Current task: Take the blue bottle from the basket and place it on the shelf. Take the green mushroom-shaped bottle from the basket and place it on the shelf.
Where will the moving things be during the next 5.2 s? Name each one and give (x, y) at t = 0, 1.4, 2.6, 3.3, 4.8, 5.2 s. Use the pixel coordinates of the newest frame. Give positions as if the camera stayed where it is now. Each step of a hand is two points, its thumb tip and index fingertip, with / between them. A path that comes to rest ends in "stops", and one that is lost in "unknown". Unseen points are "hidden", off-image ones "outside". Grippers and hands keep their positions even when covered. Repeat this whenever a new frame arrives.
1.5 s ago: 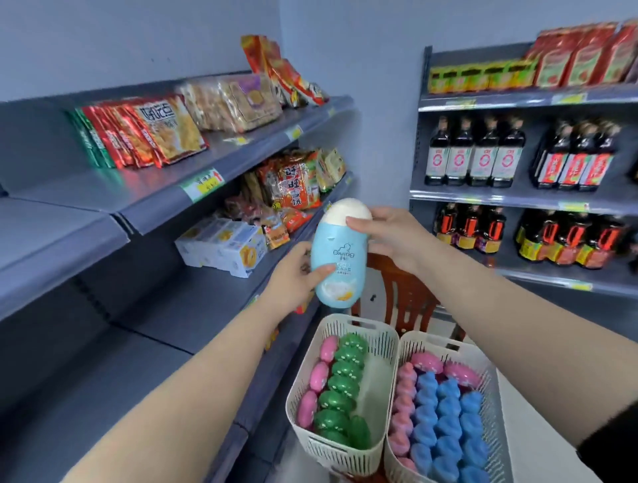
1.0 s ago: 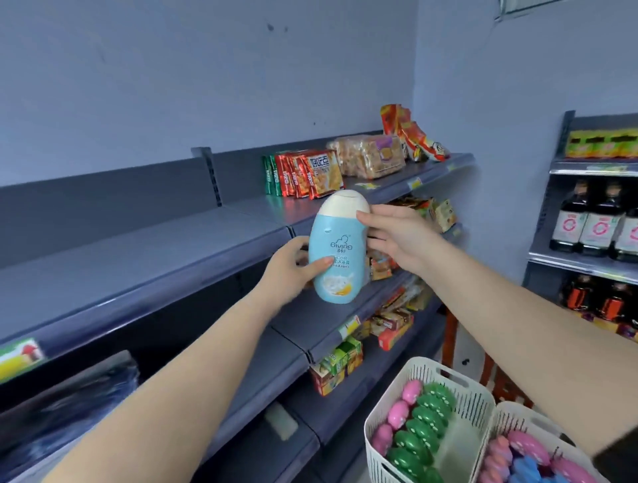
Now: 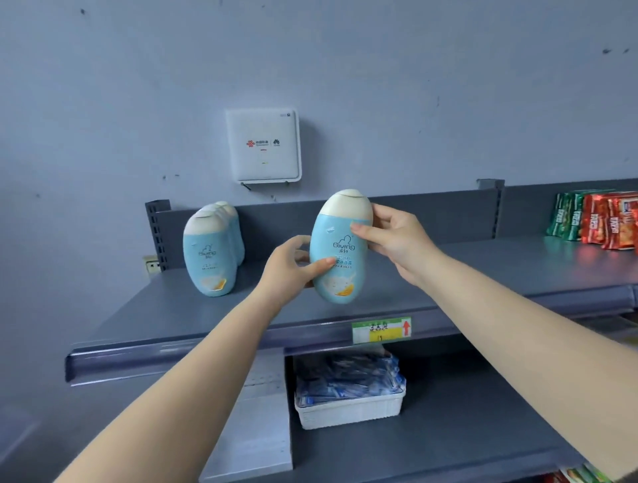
light blue bottle with white cap: (340, 247) (198, 264) stops
left hand: (335, 258)/(325, 245) (193, 275)/(189, 263) (356, 260)/(355, 261) outside outside outside
right hand: (349, 228)/(348, 207) (198, 259)/(211, 226) (387, 259)/(390, 254) outside outside outside

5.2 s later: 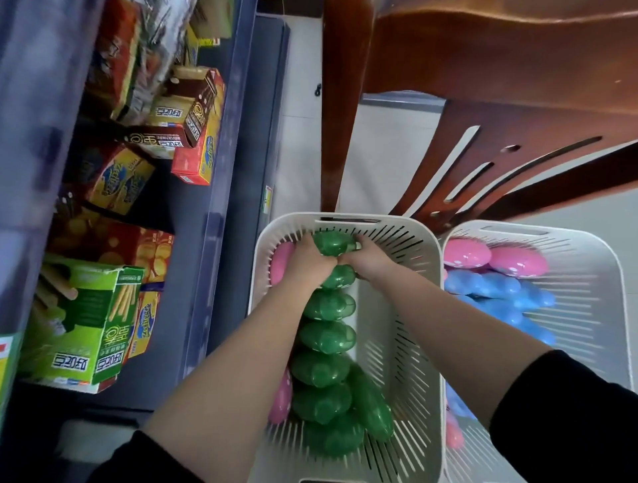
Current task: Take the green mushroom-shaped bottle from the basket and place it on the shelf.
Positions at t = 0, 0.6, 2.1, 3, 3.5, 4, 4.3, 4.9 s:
left hand: (331, 260)/(325, 244) (341, 276)/(333, 236) unknown
right hand: (333, 266)/(350, 238) (361, 260)/(370, 225) unknown

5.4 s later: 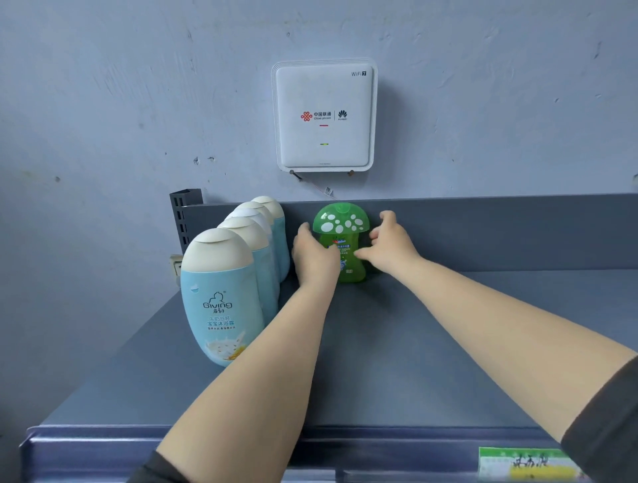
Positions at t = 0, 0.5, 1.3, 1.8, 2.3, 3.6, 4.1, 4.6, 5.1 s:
left hand: (329, 247)/(306, 223) (434, 256)/(442, 245) outside unknown
right hand: (353, 252)/(380, 215) (478, 259)/(481, 247) outside unknown

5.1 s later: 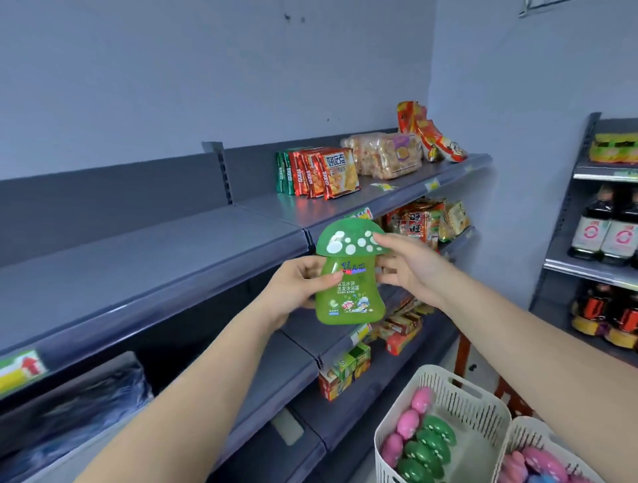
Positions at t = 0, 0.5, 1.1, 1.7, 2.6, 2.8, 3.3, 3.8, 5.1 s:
green mushroom-shaped bottle: (350, 271) (151, 242) outside outside outside outside outside stops
left hand: (342, 276)/(345, 267) (138, 250)/(143, 236) outside outside outside outside outside outside (439, 367)/(436, 363)
right hand: (367, 238)/(359, 239) (167, 195)/(159, 198) outside outside outside outside outside outside (466, 374)/(468, 365)

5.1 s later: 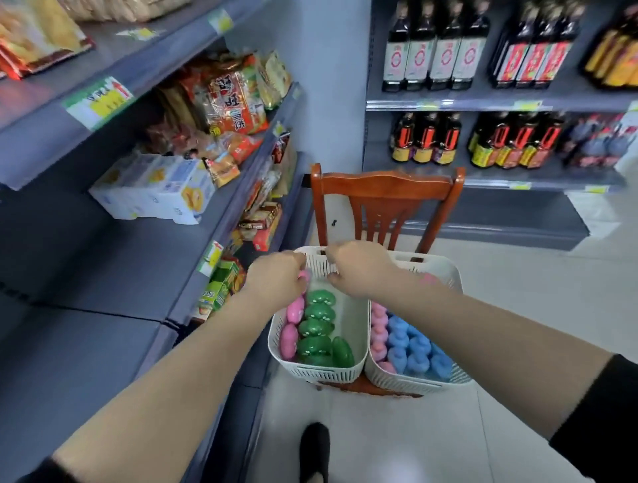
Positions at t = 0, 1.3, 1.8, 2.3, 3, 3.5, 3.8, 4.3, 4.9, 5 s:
green mushroom-shaped bottle: (320, 298) (327, 300) (324, 268) (310, 202) outside hidden hidden hidden hidden hidden
left hand: (303, 271)/(299, 266) (321, 300)/(319, 289) (321, 272)/(317, 255) (302, 194)/(295, 170) outside unknown
right hand: (330, 267)/(330, 254) (319, 303)/(328, 292) (322, 273)/(329, 254) (308, 199)/(312, 180) outside unknown

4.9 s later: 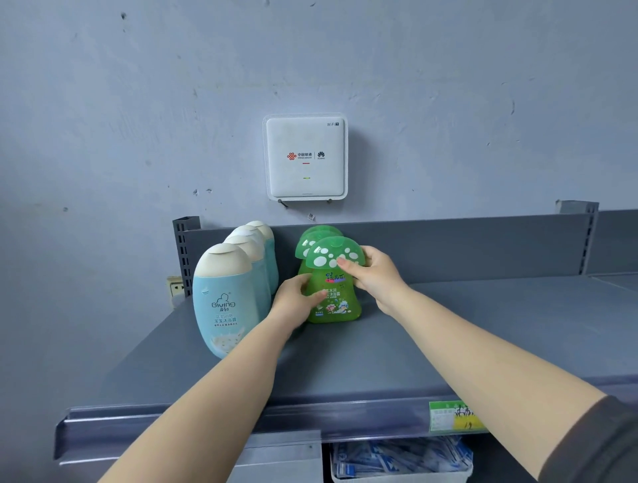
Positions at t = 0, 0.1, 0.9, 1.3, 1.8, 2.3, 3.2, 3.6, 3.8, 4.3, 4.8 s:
green mushroom-shaped bottle: (332, 280) (331, 279) (326, 277) (317, 282) (317, 282) hidden hidden hidden hidden hidden hidden
left hand: (327, 290)/(314, 275) (327, 289)/(312, 272) (321, 279)/(305, 256) (452, 290)/(448, 280) outside outside outside outside outside outside outside
right hand: (333, 261)/(341, 253) (332, 260)/(340, 252) (361, 250)/(374, 230) (478, 278)/(475, 267) outside outside outside outside outside outside unknown

